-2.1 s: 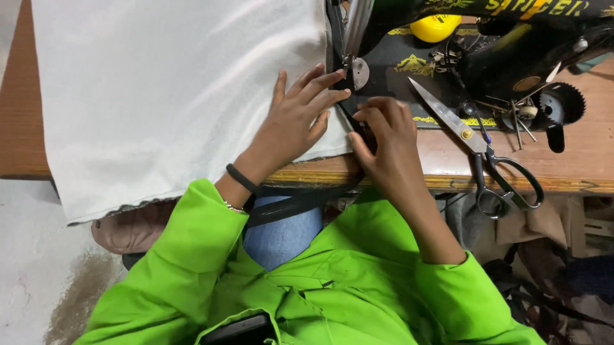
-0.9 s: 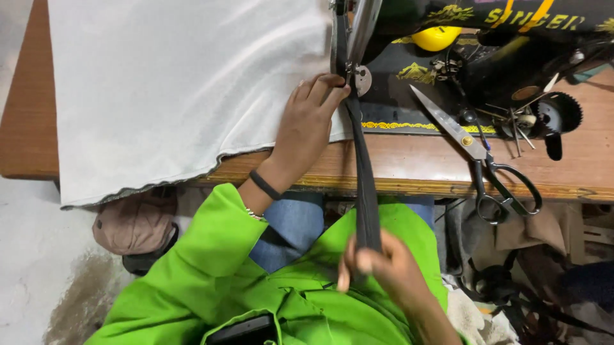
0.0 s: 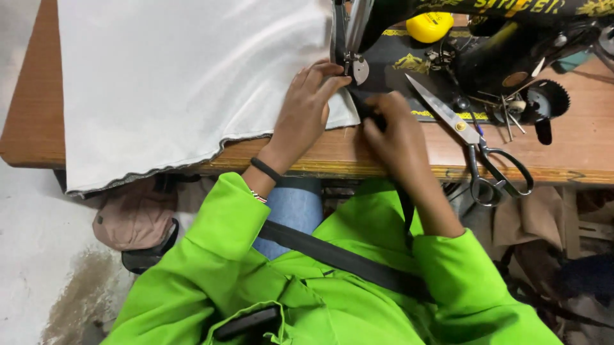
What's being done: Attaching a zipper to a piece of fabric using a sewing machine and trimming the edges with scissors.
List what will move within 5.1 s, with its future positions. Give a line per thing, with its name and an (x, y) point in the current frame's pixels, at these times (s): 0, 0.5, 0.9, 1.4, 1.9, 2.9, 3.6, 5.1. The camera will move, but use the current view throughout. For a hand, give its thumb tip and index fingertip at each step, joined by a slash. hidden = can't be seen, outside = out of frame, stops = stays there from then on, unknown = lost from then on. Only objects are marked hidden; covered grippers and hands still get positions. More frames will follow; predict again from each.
white fabric panel: (192, 81) (192, 75) (191, 63) (195, 60) (193, 58) (190, 48) (186, 31) (197, 35)
long black zipper tape: (405, 206) (411, 188) (343, 248) (347, 246) (348, 246) (345, 249) (344, 248) (413, 178)
left hand: (318, 102)/(349, 79) (341, 105)/(358, 102) (334, 112)/(345, 106) (335, 119)/(357, 99) (336, 114)/(354, 100) (333, 100)/(352, 92) (333, 84)/(347, 79) (327, 75)/(343, 73)
right hand: (371, 123)/(369, 103) (379, 103)/(377, 92) (360, 125)/(357, 108) (352, 138)/(356, 117) (348, 138)/(354, 108) (346, 122)/(351, 90) (343, 109)/(349, 83) (596, 50)/(567, 64)

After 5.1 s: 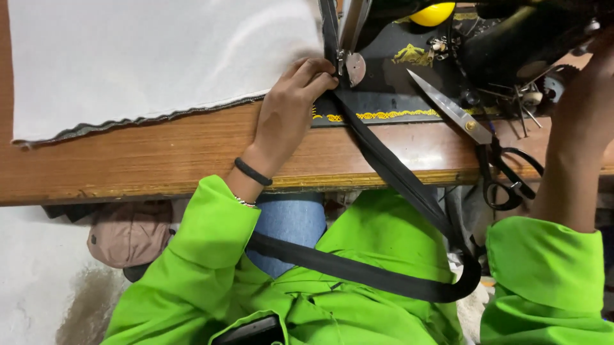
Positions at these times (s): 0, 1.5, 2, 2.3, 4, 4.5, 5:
white fabric panel: (158, 58) (157, 49) (153, 47) (151, 45) (140, 49) (141, 85) (139, 135)
long black zipper tape: (417, 196) (413, 220) (400, 226) (321, 184) (402, 199) (408, 215) (395, 239)
left hand: (314, 86)/(332, 84) (315, 85)/(334, 74) (327, 67)/(326, 67) (326, 62)/(330, 62) (329, 83)/(317, 79) (334, 114)/(325, 122) (302, 206)/(296, 215)
right hand: outside/(581, 51) (321, 126)/(332, 94) (271, 165)/(270, 148) (322, 132)/(302, 130) unknown

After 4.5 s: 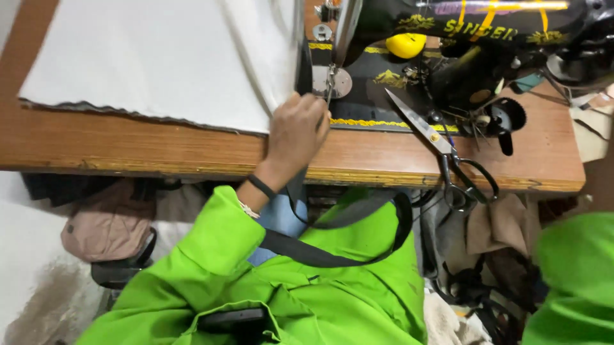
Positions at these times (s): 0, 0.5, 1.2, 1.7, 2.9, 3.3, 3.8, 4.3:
white fabric panel: (173, 59) (173, 87) (168, 105) (167, 109) (165, 185) (173, 185) (170, 180) (170, 180)
long black zipper tape: (384, 203) (371, 216) (355, 224) (358, 223) (317, 237) (316, 238) (327, 237) (252, 298)
black-handled scissors: (443, 149) (443, 149) (423, 191) (338, 246) (373, 293) (331, 288) (355, 268) (425, 119)
left hand: (328, 111)/(319, 117) (293, 180)/(287, 191) (283, 190)/(282, 185) (287, 189)/(284, 185) (241, 294)/(244, 272) (244, 296)/(239, 267) (224, 290)/(227, 270) (82, 288)/(94, 266)

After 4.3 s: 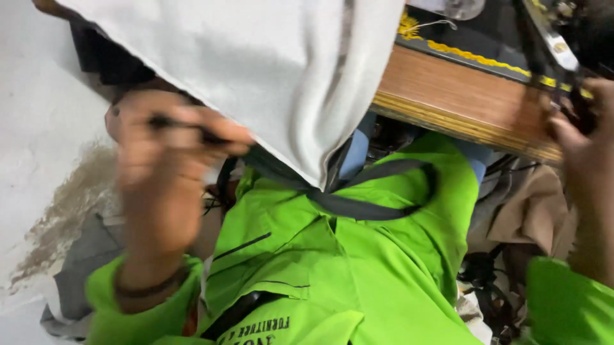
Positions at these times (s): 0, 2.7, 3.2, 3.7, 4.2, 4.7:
long black zipper tape: (350, 206) (372, 213) (333, 197) (286, 179) (270, 198) (405, 199)
black-handled scissors: (563, 59) hidden hidden hidden (523, 57) (523, 57)
left hand: (175, 145)/(186, 126) (214, 150)/(211, 153) (142, 126)/(144, 120) (123, 102)/(150, 69) (50, 90)/(88, 55) (146, 114)/(168, 110)

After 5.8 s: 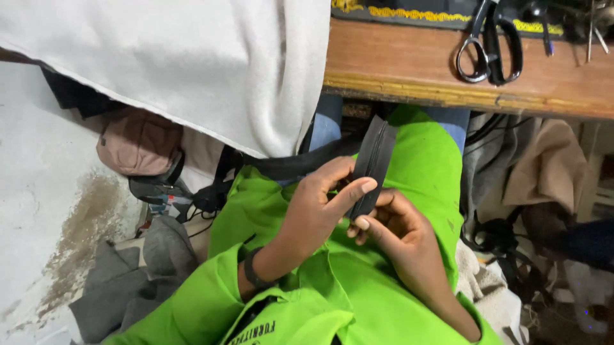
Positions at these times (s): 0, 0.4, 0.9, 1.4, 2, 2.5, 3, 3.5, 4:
long black zipper tape: (374, 163) (380, 159) (358, 162) (343, 165) (323, 141) (326, 141) (352, 102) (349, 122) (345, 133)
black-handled scissors: (489, 24) (489, 24) (489, 24) (489, 24) (489, 24) (492, 9) (413, 183) (387, 202) (384, 199)
left hand: (371, 179)/(361, 191) (372, 195)/(375, 189) (348, 206)/(346, 170) (345, 200)/(355, 182) (330, 170)/(333, 155) (331, 166)/(334, 151) (356, 129)/(355, 112) (356, 145)/(353, 128) (350, 150)/(348, 137)
right hand: (360, 219)/(363, 210) (376, 205)/(379, 200) (356, 214)/(356, 206) (395, 192)/(393, 167) (497, 43)/(528, 31) (480, 42)/(497, 39) (435, 248)/(394, 230) (370, 258)/(377, 228) (366, 254)/(379, 226)

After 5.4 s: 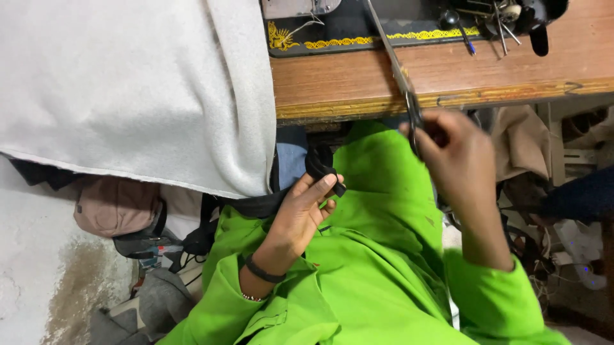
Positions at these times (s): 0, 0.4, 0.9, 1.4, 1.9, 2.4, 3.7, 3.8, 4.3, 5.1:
long black zipper tape: (321, 165) (324, 163) (333, 162) (346, 176) (330, 163) (331, 163) (331, 161) (332, 161) (334, 161) (339, 169)
black-handled scissors: (407, 88) (393, 13) (392, 22) stops
small metal zipper slider: hidden hidden hidden (419, 19) (382, 160) (370, 180) (346, 196) (347, 196) (347, 198) (349, 203)
left hand: (332, 178)/(331, 172) (337, 182)/(338, 176) (345, 181)/(349, 173) (352, 205)/(345, 201) (334, 188)/(318, 155) (334, 191)/(336, 175) (335, 191)/(324, 173) (336, 191)/(325, 173) (338, 192)/(331, 174) (345, 202)/(337, 180)
right hand: (402, 134)/(414, 124) (405, 51)/(414, 38) outside (425, 2)/outside (382, 170)/(385, 165) (377, 183)/(372, 177) (347, 202)/(350, 197) (347, 202)/(350, 198) (349, 204)/(350, 201) (353, 202)/(354, 202)

